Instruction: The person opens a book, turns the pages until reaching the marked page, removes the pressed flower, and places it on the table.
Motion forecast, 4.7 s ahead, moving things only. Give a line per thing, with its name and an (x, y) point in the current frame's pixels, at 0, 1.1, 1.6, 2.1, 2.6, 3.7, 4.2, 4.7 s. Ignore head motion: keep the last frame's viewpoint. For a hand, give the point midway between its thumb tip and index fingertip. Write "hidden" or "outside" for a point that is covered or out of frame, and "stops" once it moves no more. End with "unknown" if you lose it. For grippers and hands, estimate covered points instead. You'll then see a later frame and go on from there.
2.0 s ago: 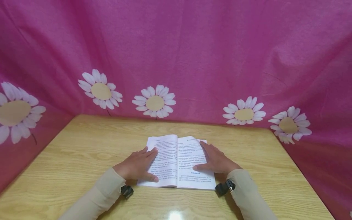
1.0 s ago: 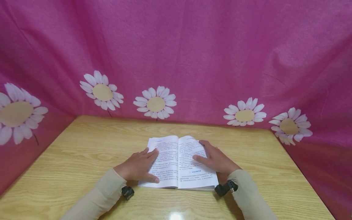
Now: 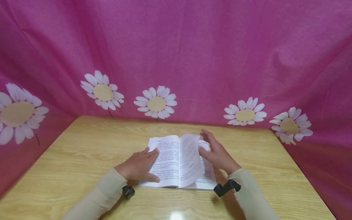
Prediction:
left hand: (163, 163) (163, 162) (162, 161) (155, 146) (164, 151) (163, 162) unknown
right hand: (199, 137) (182, 158) (179, 161) (179, 161) (178, 161) (196, 148) (196, 152) unknown

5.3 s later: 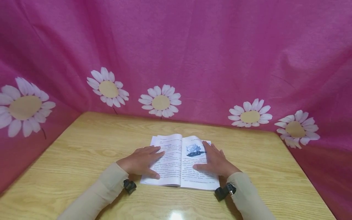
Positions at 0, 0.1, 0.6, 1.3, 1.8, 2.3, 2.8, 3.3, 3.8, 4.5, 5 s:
right hand: (199, 151) (198, 151) (200, 146) (206, 139) (206, 139) (205, 140) (193, 150) (187, 155) (185, 156) stops

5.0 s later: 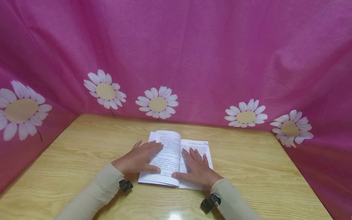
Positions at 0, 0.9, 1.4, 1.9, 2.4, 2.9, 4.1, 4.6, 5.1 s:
left hand: (165, 155) (162, 161) (163, 161) (162, 160) (162, 160) (162, 160) (162, 160) (157, 150) (159, 145)
right hand: (181, 158) (197, 153) unknown

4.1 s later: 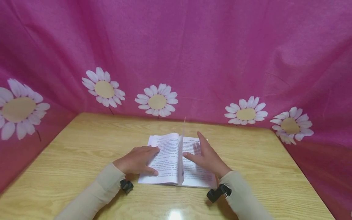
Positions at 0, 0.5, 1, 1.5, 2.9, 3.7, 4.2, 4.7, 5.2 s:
left hand: (162, 158) (157, 149) (159, 143) (164, 158) unknown
right hand: (191, 141) (177, 157) (173, 160) (179, 154) (201, 154) (199, 152) (199, 152) (201, 137) (201, 137)

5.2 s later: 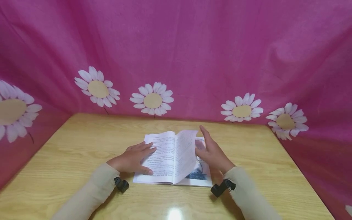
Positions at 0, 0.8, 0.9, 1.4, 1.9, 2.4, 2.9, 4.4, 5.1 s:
small pressed flower sprig: hidden hidden (193, 157) (193, 157) (193, 157) (193, 157) (194, 158) (204, 150) (218, 151)
right hand: (197, 135) (173, 159) (172, 160) (169, 163) (175, 156) (200, 161) (203, 163) (214, 156) (227, 155)

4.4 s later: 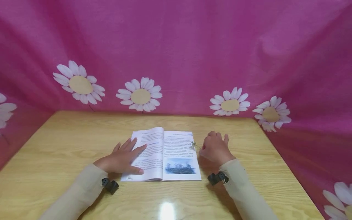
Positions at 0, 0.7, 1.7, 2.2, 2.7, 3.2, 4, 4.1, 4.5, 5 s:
red-covered paperback book: (163, 155) (163, 155) (163, 155) (163, 155) (159, 152) (160, 153) (174, 155) (174, 154) (175, 152) hidden
small pressed flower sprig: (194, 145) (208, 146) (208, 147) (208, 147) (208, 147) (208, 147) (208, 147) (208, 147) hidden hidden
right hand: (204, 151) (216, 149) (205, 142) (187, 156) (183, 156) (183, 155) (184, 155) (185, 155) (194, 146) unknown

